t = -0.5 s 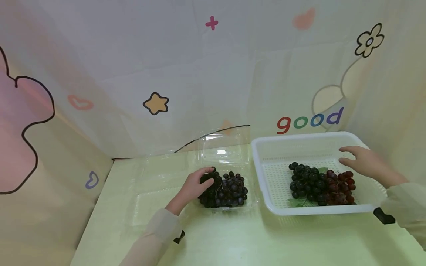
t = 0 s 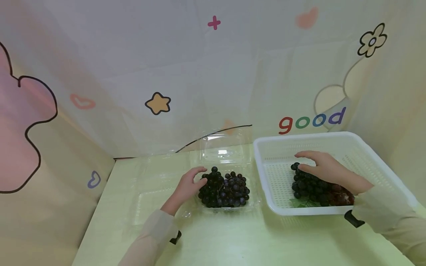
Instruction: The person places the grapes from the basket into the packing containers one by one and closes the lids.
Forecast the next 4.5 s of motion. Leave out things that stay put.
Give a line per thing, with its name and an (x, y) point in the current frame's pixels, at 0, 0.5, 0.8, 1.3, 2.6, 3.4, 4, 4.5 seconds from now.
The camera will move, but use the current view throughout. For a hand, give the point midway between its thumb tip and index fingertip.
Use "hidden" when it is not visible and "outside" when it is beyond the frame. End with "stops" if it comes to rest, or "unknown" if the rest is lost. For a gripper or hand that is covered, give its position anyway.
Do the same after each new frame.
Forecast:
left hand: (210, 171) (202, 159) (201, 157) (201, 154) (201, 152) (200, 151) (197, 157) (198, 163)
right hand: (293, 159) (268, 169) (260, 175) (252, 186) (252, 208) (244, 212) (245, 206) (251, 202)

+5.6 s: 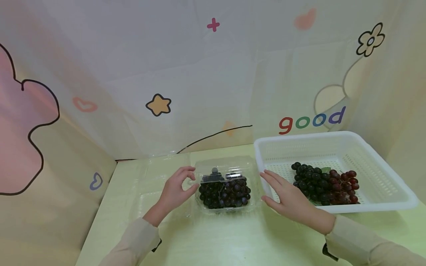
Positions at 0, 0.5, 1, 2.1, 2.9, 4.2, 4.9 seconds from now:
clear plastic clamshell container with dark grapes: (225, 185) (225, 186) (225, 186) (225, 187) (224, 187) (218, 187) (217, 188)
left hand: (199, 180) (199, 189) (199, 198) (200, 204) (198, 203) (192, 202) (192, 202)
right hand: (260, 182) (256, 192) (255, 198) (248, 214) (250, 215) (249, 209) (249, 197)

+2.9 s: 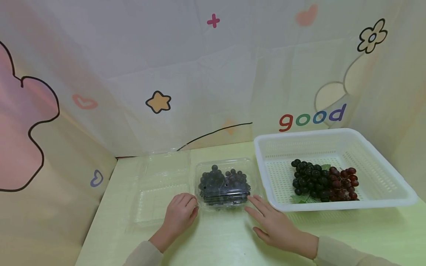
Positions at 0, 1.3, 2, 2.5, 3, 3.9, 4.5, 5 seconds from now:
clear plastic clamshell container with dark grapes: (224, 184) (218, 185) (217, 185) stops
left hand: (198, 200) (193, 199) (192, 199) stops
right hand: (249, 212) (249, 206) (249, 194) (249, 190) (247, 188) (247, 184) stops

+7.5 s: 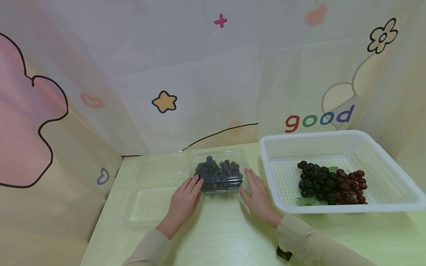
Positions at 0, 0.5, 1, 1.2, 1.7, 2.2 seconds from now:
clear plastic clamshell container with dark grapes: (219, 173) (219, 169) (218, 166) stops
left hand: (204, 182) (205, 179) (204, 175) stops
right hand: (243, 176) (243, 172) (242, 168) (241, 167) (240, 167) (235, 168)

